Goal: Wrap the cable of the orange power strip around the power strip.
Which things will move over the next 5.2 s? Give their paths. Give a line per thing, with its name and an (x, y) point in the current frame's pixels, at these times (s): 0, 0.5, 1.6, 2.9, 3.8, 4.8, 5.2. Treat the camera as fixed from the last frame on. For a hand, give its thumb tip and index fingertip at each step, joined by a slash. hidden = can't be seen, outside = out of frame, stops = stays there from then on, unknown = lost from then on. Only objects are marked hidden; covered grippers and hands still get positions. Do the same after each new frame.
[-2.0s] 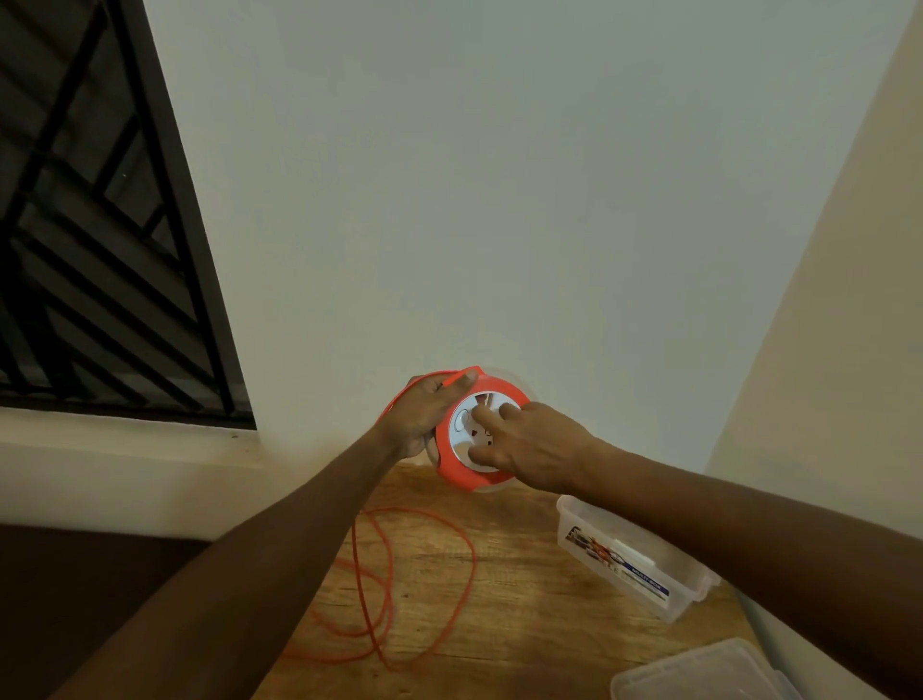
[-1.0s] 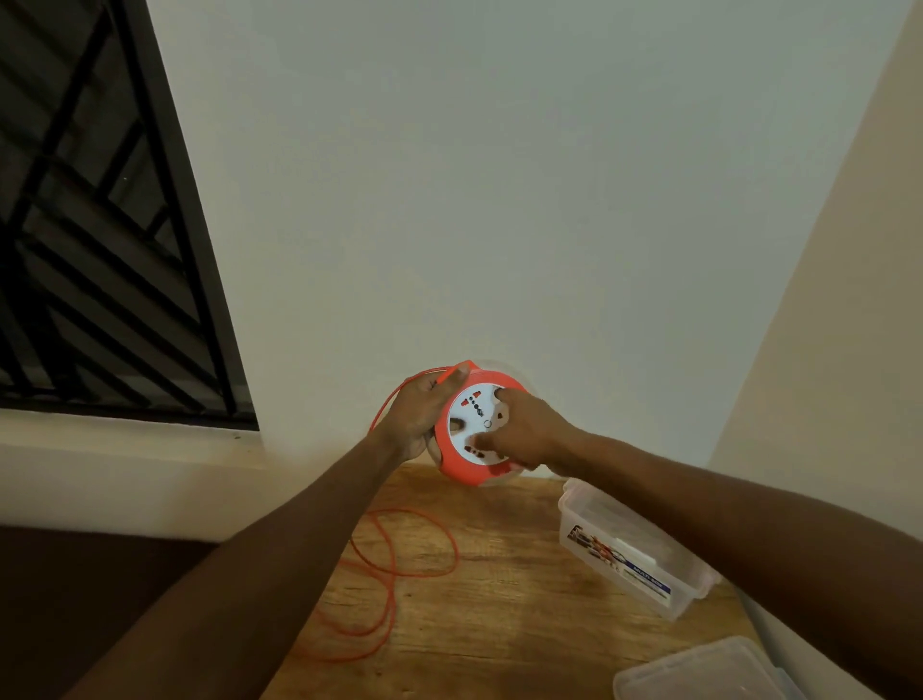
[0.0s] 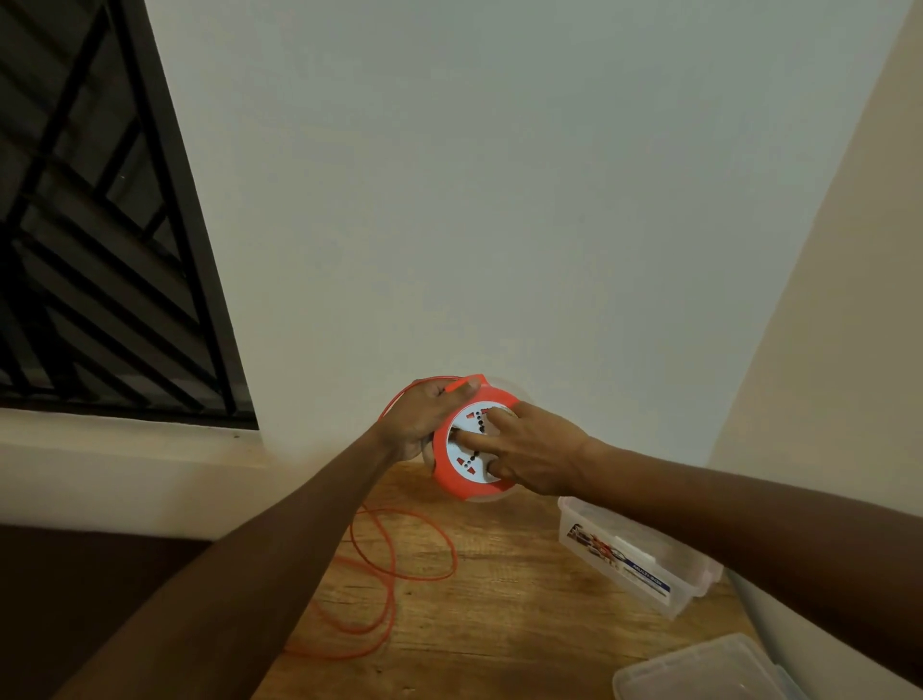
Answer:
round orange power strip with cable: (480, 440) (477, 440) (481, 441) (479, 447) (479, 421) (482, 421) (478, 432)
left hand: (471, 381)/(477, 390) (471, 382)/(476, 391) (480, 384)/(485, 395) (472, 388)/(477, 399) (466, 367)/(471, 374) (472, 366)/(476, 371) (466, 376)/(473, 384)
right hand: (521, 470)/(475, 457) (505, 465)/(450, 425) (527, 474)/(478, 464) (504, 476)/(459, 468) (494, 462)/(451, 398) (497, 460)/(466, 396) (530, 475)/(486, 455)

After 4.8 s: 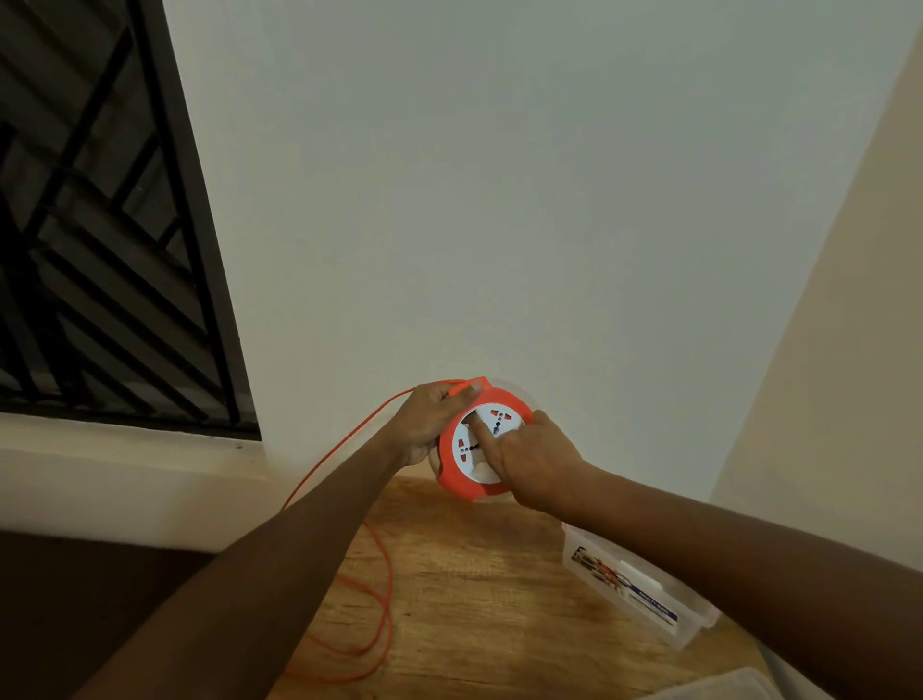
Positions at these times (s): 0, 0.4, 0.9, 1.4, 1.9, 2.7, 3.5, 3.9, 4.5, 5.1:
round orange power strip with cable: (486, 440) (482, 451) (483, 459) (486, 443) (487, 447) (486, 461) (493, 455) (496, 456) (486, 455) (492, 443)
left hand: (477, 384)/(481, 389) (471, 394)/(478, 402) (484, 401)/(489, 410) (468, 387)/(476, 400) (474, 390)/(479, 401) (483, 402)/(484, 414) (488, 394)/(491, 404) (490, 396)/(492, 405) (480, 396)/(486, 407) (483, 386)/(489, 394)
right hand: (501, 480)/(470, 414) (534, 497)/(489, 474) (521, 497)/(466, 474) (488, 460)/(495, 416) (537, 494)/(484, 459) (527, 496)/(465, 469) (553, 487)/(506, 465) (565, 484)/(516, 460) (539, 464)/(490, 442) (511, 467)/(472, 445)

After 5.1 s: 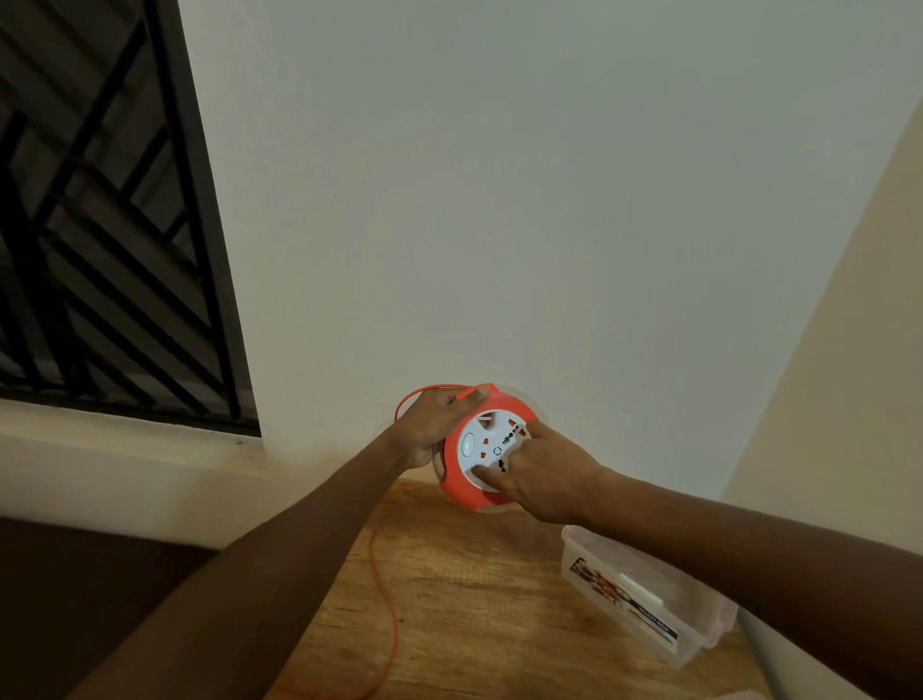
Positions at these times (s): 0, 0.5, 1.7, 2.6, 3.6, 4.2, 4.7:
round orange power strip with cable: (492, 449) (487, 460) (485, 476) (492, 451) (495, 451) (495, 453) (502, 454)
left hand: (485, 389)/(491, 398) (482, 400)/(488, 410) (486, 414)/(489, 424) (479, 391)/(484, 400) (484, 391)/(488, 399) (484, 392)/(490, 400) (498, 394)/(501, 401)
right hand: (511, 475)/(472, 450) (545, 494)/(504, 478) (541, 514)/(475, 485) (520, 485)/(480, 422) (504, 492)/(480, 415) (543, 493)/(498, 462) (527, 491)/(476, 461)

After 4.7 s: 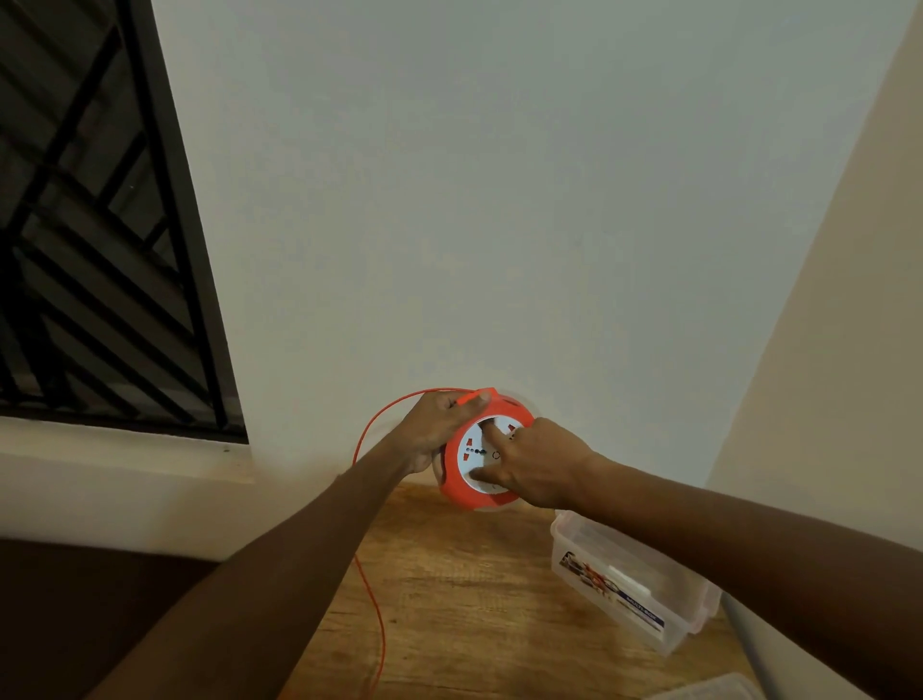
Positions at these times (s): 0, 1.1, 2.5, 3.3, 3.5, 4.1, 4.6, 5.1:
round orange power strip with cable: (489, 452) (495, 451) (485, 443) (488, 416) (484, 420) (470, 443) (449, 455) (403, 491)
left hand: (484, 393)/(486, 400) (483, 391)/(489, 404) (472, 383)/(479, 394) (457, 359)/(467, 374) (453, 366)/(462, 376) (460, 384)/(463, 393) (434, 397)/(443, 410) (375, 443)/(386, 461)
right hand: (514, 487)/(463, 459) (528, 485)/(484, 467) (511, 483)/(461, 460) (467, 451)/(491, 391) (487, 460)/(480, 396) (500, 483)/(446, 456) (464, 495)/(427, 445) (406, 534)/(435, 508)

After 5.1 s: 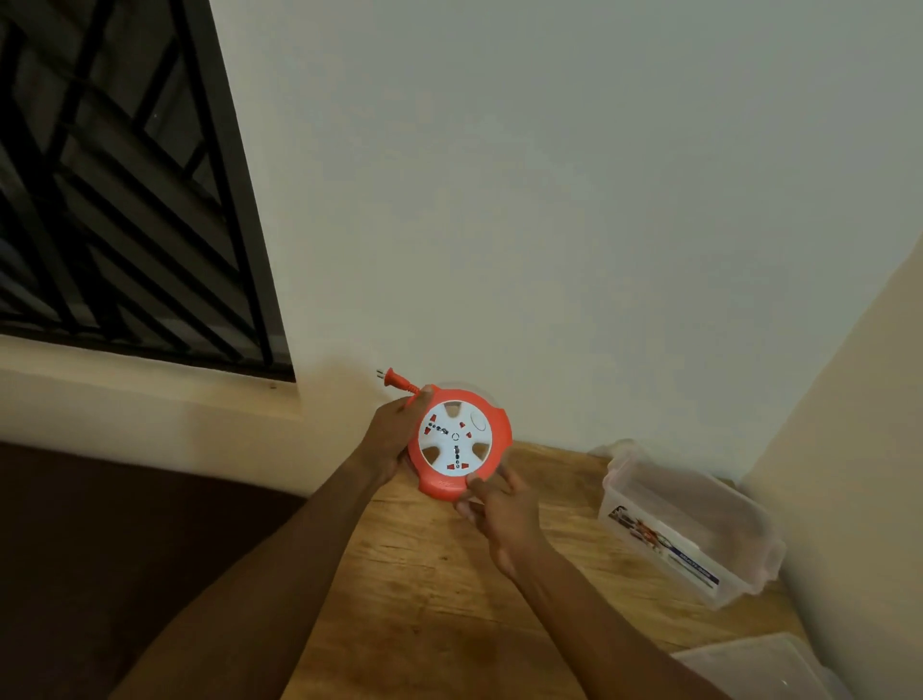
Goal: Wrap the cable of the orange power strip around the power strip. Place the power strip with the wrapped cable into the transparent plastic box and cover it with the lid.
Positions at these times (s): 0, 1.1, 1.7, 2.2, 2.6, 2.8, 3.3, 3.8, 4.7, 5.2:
round orange power strip with cable: (457, 439) (408, 493) (399, 487) stops
transparent plastic box: (689, 527) (689, 527) (689, 527) (674, 514) (682, 516) (681, 519) (619, 481) (534, 474) (535, 482) (539, 485)
transparent plastic lid: (757, 673) (757, 673) (757, 673) outside outside (713, 686) (624, 624) (533, 596) (523, 608) (522, 612)
left hand: (433, 391)/(442, 409) (389, 491)/(381, 467) (597, 515)/(597, 472) (620, 483)/(600, 469) (615, 492)/(611, 489) (622, 505)/(616, 494) (562, 485)/(551, 475) (478, 477)/(471, 473) stops
right hand: (465, 483)/(491, 458) (415, 516)/(426, 510) (655, 611)/(681, 612) outside outside outside (700, 649)/(705, 642) (595, 622)/(606, 605) (596, 643)/(601, 622) (595, 647)/(599, 624)

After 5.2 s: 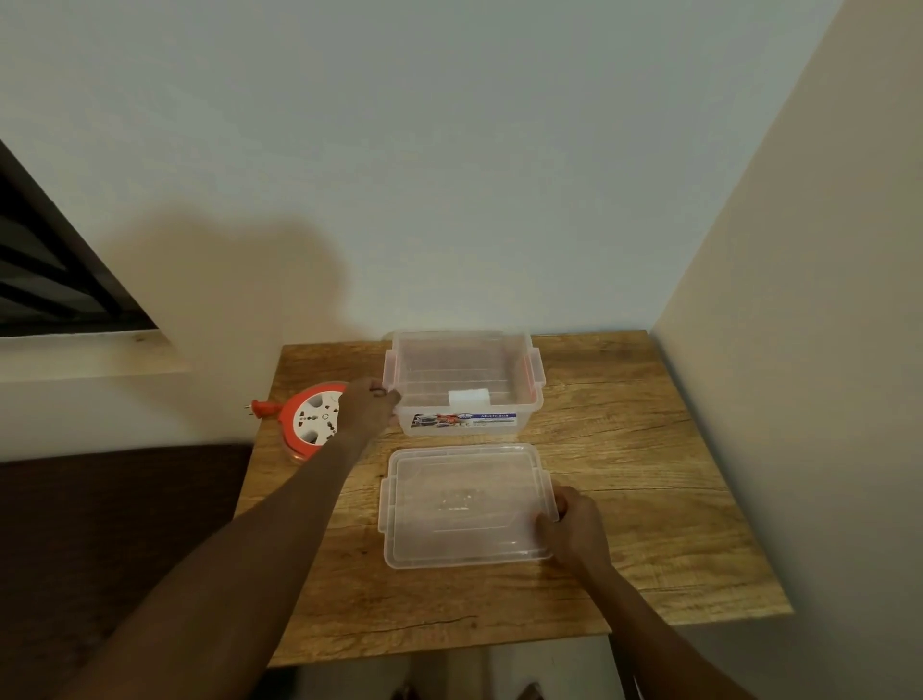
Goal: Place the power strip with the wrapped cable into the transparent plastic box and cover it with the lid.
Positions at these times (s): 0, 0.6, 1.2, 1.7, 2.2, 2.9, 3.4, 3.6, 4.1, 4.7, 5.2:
round orange power strip with cable: (319, 419) (319, 419) (330, 423) (326, 437) (335, 363) (481, 388) (471, 398) stops
transparent plastic lid: (466, 505) (468, 507) (467, 511) (467, 511) (467, 511) (467, 511) (467, 511) (467, 511) (467, 511) (508, 508) (494, 386)
left hand: (396, 396)/(390, 389) (380, 386)/(388, 396) (301, 397)/(291, 391) (310, 413)/(291, 428) (309, 347)/(305, 364) (467, 365)/(455, 362) (454, 380)/(443, 379) (454, 381)/(444, 369) (379, 421)/(380, 430) (416, 498)/(423, 484) (392, 366)/(401, 352)
right hand: (537, 516)/(538, 495) (531, 514)/(548, 484) (344, 447)/(347, 426) (322, 449)/(344, 426) (352, 373)/(376, 332) (509, 388)/(530, 371) (504, 391)/(513, 385) (499, 393)/(513, 380) (557, 467)/(556, 464) (604, 492)/(595, 502) (592, 373)/(585, 378)

